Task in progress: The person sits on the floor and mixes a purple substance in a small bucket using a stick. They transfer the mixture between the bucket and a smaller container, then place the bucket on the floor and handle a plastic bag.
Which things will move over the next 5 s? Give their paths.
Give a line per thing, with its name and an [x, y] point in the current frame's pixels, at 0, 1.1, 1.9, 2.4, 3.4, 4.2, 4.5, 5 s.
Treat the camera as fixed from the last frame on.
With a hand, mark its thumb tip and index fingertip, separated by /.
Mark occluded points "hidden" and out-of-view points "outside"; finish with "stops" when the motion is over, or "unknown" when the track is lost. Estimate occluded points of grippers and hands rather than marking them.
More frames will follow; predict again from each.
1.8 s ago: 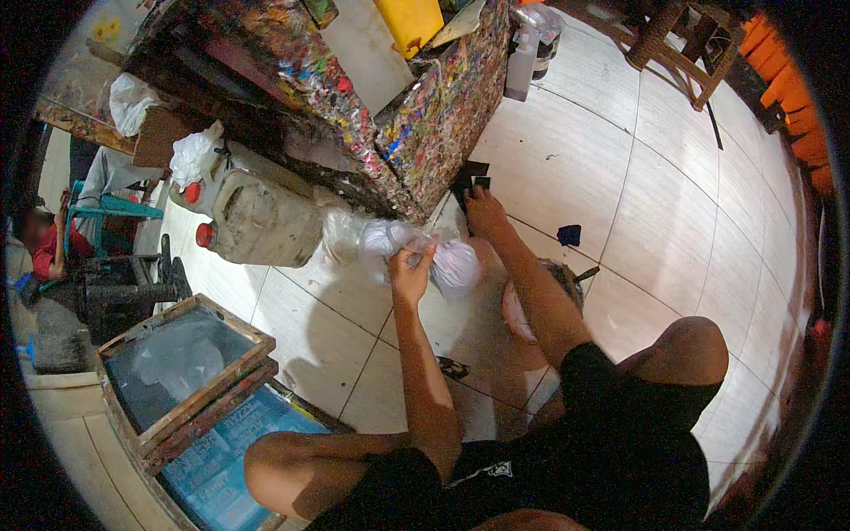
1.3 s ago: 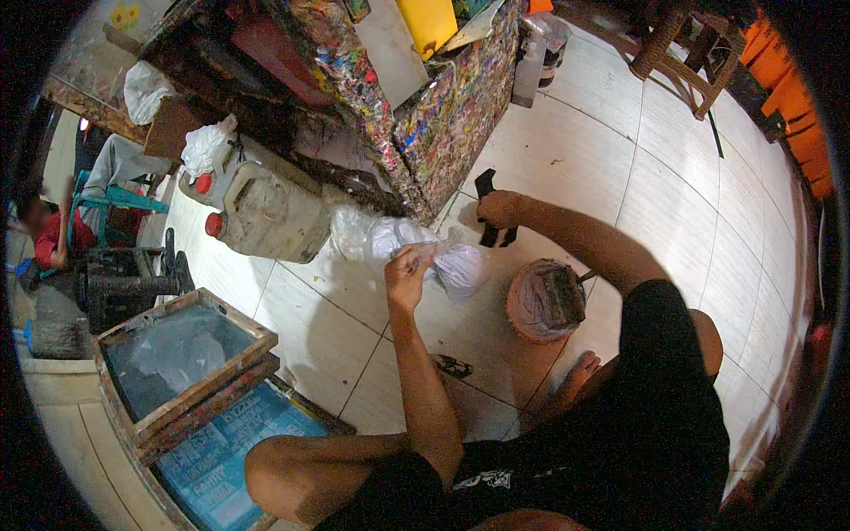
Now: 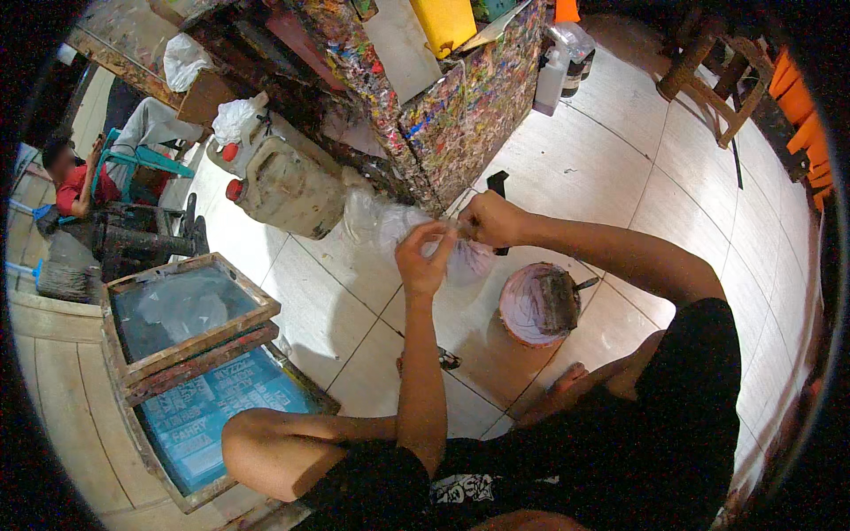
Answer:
bunch of black strips: [498, 199] [498, 199] [466, 220] [472, 227] [504, 213] stops
left hand: [452, 235]/[443, 226] [450, 242]/[457, 241] [445, 235]/[445, 239] [449, 232]/[449, 236] [460, 238]/[455, 225] [478, 256]/[468, 236] [474, 256]/[465, 238] [479, 251]/[477, 230]
right hand: [469, 239]/[468, 233] [476, 210]/[491, 208] [465, 247]/[456, 239] [475, 255]/[468, 248] [441, 238]/[447, 206] [467, 225]/[487, 244] [466, 229]/[489, 241] [481, 254]/[481, 239]

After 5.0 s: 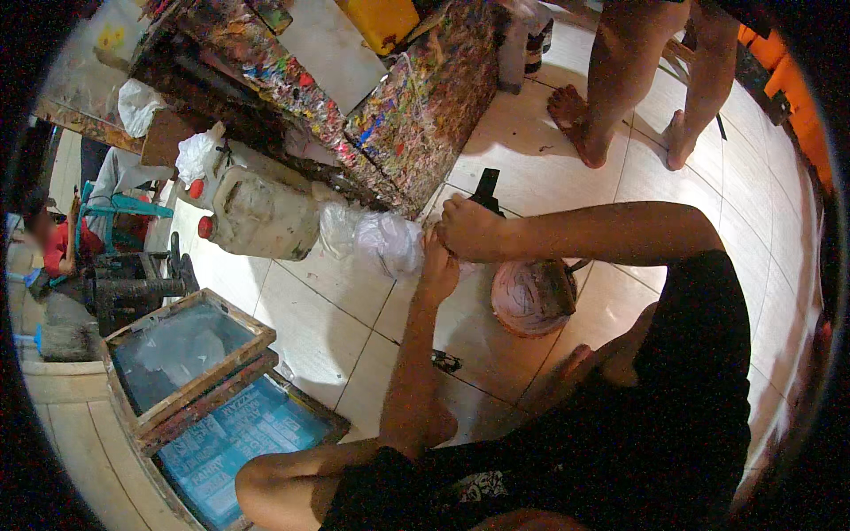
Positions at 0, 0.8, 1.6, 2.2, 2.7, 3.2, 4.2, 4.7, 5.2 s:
small plastic bag of pale purple paste: [460, 260] [455, 259] [625, 267] [425, 280] [450, 276] [447, 278] hidden hidden [384, 254]
left hand: [460, 249]/[455, 227] [451, 262]/[452, 248] outside [415, 241]/[413, 235] [445, 271]/[442, 260] [421, 257]/[428, 275] [460, 228]/[463, 219] [473, 228]/[475, 221] [449, 227]/[448, 222]
right hand: [462, 252]/[460, 236] [459, 263]/[471, 262] outside [429, 246]/[443, 243] [456, 266]/[464, 262] [447, 264]/[457, 265] [408, 226]/[411, 217] [404, 221]/[409, 209] [403, 244]/[410, 231]

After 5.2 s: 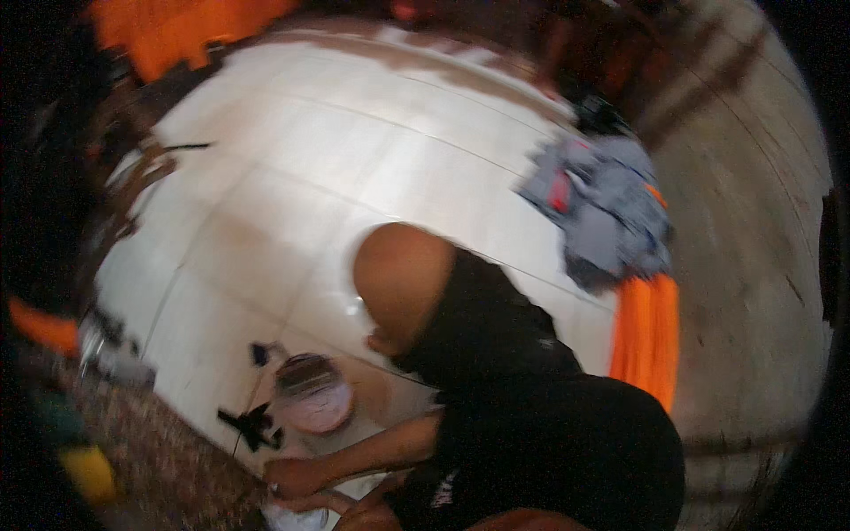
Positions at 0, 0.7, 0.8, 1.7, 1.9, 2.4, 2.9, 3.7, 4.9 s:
small plastic bag of pale purple paste: [295, 516] [306, 465] [308, 465] [302, 463] [304, 460] [305, 460] [272, 484] [60, 273] hidden
small bucket of purple mixture: [313, 393] [313, 393] [313, 393] [313, 393] [313, 393] [313, 393] [313, 393] [313, 393] [299, 412]
left hand: [265, 460]/[261, 459] [294, 475]/[286, 475] [293, 476]/[285, 474] [282, 467]/[276, 468] [287, 465]/[278, 466] [306, 453]/[296, 456] [275, 458]/[247, 476] [277, 451]/[286, 451] [324, 428]/[309, 421]
right hand: [279, 503]/[268, 496] [288, 464]/[286, 460] [287, 465]/[284, 460] [283, 466]/[271, 455] [287, 455]/[279, 447] [301, 463]/[309, 450] [244, 496]/[257, 487] [55, 266]/[57, 249] [130, 399]/[124, 401]

